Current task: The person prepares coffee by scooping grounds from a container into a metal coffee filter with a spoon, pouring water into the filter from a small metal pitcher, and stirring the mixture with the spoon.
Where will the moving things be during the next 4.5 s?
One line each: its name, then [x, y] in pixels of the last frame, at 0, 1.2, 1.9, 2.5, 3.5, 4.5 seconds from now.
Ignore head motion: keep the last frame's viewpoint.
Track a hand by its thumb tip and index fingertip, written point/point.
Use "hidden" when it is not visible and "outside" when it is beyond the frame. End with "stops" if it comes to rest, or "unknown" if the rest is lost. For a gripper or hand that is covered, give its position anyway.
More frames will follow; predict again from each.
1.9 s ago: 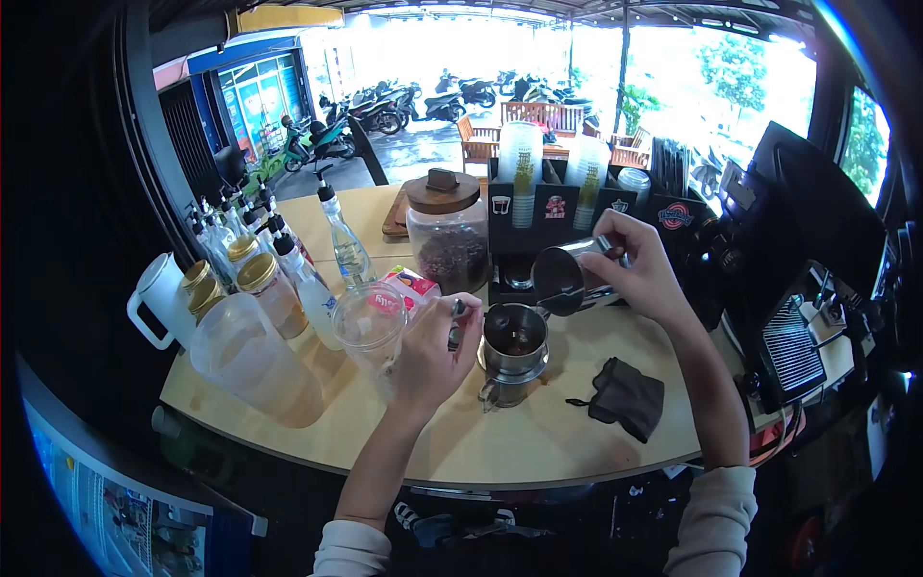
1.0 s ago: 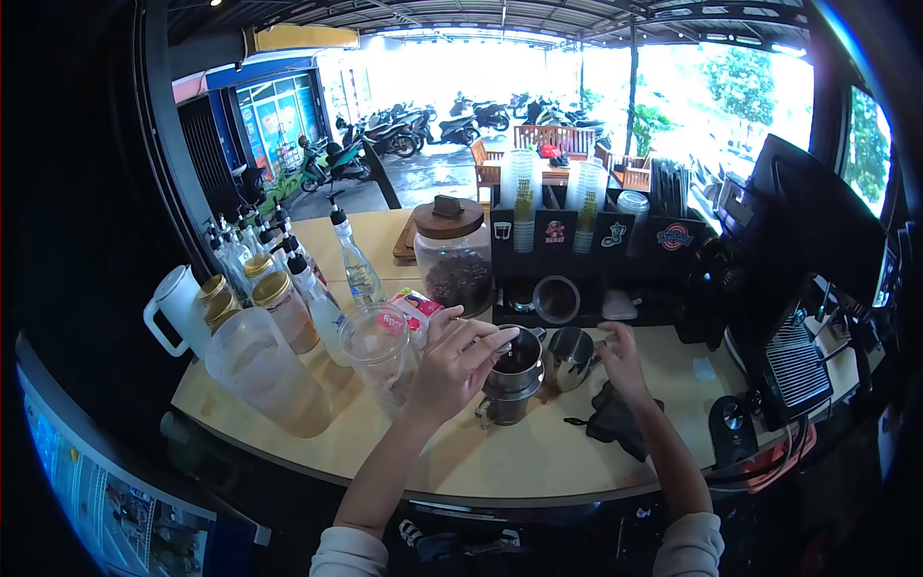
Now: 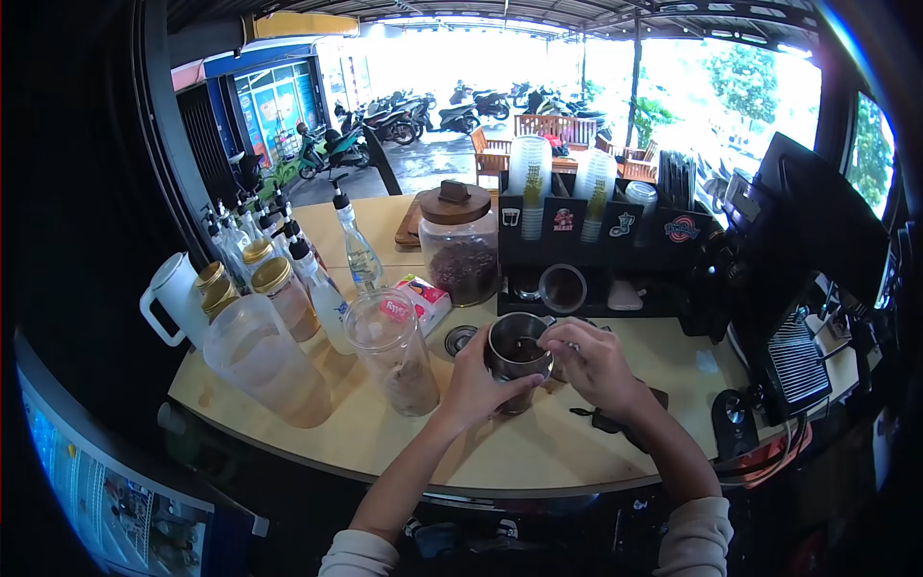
left hand: [543, 380]/[512, 328] [543, 380]/[511, 328] [536, 373]/[496, 310] [546, 371]/[499, 319] [535, 370]/[505, 311] [538, 374]/[507, 306]
right hand: [548, 348]/[547, 340] [544, 336]/[541, 333] [543, 336]/[543, 330] [531, 338]/[530, 332] [539, 337]/[534, 329] [545, 355]/[545, 345]

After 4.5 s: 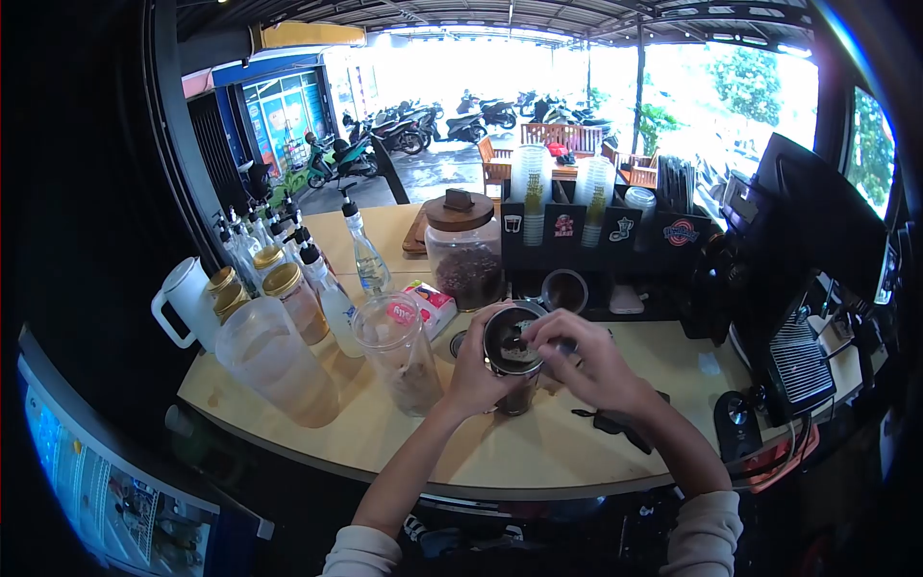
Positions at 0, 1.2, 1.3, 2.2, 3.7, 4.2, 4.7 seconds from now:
metal spoon: [534, 342] [522, 324] [529, 308] [512, 326] [593, 363] [563, 401] [553, 408]
left hand: [537, 373]/[507, 307] [514, 373]/[505, 305] [513, 373]/[504, 306] [529, 360]/[484, 306] [523, 353]/[493, 293] [526, 349]/[496, 297] [528, 363]/[500, 307]
right hand: [542, 352]/[541, 343] [515, 314]/[514, 324] [516, 298]/[521, 311] [520, 310]/[511, 320] [616, 351]/[600, 364] [557, 425]/[563, 414] [568, 413]/[571, 404]

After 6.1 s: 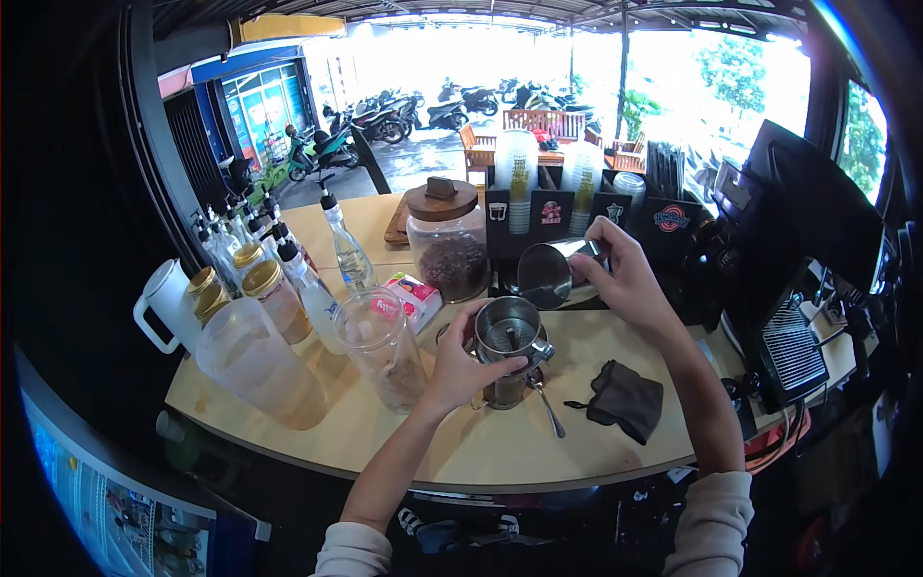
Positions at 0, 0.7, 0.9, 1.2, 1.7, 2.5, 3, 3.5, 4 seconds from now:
small metal pitcher: [558, 274] [517, 273] [515, 278] [514, 280] [525, 274] [548, 284] [596, 328] [588, 353] [585, 361]
metal coffee filter: [509, 335] [508, 336] [507, 336] [506, 336] [503, 332] [499, 322] [496, 317] [493, 323] [505, 335]
left hand: [524, 362]/[494, 301] [525, 364]/[495, 303] [524, 364]/[493, 302] [524, 362]/[492, 301] [522, 360]/[492, 299] [508, 351]/[490, 288] [507, 343]/[476, 282] [511, 347]/[477, 291] [523, 362]/[491, 303]
right hand: [572, 258]/[592, 254] [524, 271]/[546, 253] [523, 272]/[543, 254] [519, 276]/[539, 258] [536, 272]/[544, 254] [554, 297]/[564, 278] [625, 305]/[633, 315] [618, 336]/[622, 345] [612, 345]/[618, 354]

